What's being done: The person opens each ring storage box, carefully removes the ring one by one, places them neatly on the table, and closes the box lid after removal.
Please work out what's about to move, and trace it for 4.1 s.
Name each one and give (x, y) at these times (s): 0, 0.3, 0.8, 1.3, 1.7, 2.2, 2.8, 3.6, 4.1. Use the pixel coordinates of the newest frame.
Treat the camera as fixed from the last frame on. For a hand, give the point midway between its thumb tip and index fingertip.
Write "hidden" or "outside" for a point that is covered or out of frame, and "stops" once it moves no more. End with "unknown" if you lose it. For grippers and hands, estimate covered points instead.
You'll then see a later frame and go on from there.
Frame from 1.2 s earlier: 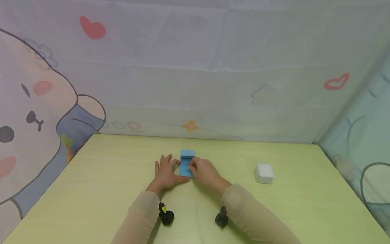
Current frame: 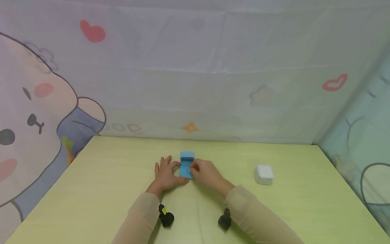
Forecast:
thin metal ring: (189, 169) (190, 170) (189, 170) (188, 171) (189, 172) (188, 173) (189, 176) (190, 180) (188, 184)
right hand: (190, 167) (190, 166) (190, 166) (189, 167) (190, 169) (189, 170) (189, 172) (190, 175) (189, 179)

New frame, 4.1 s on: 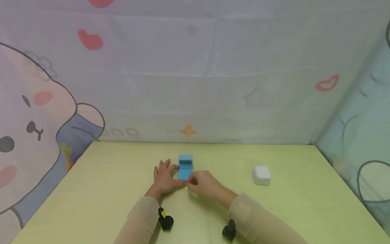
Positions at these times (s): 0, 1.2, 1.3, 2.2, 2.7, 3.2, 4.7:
thin metal ring: (187, 186) (188, 198) (188, 199) (187, 203) (188, 206) (188, 208) hidden
right hand: (187, 181) (189, 190) (189, 191) (190, 198) (189, 200) (190, 200) (186, 195)

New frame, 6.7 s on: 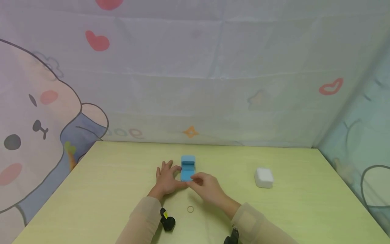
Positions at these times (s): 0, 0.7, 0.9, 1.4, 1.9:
right hand: (188, 176) (191, 171) (191, 170) (193, 167) (195, 163)

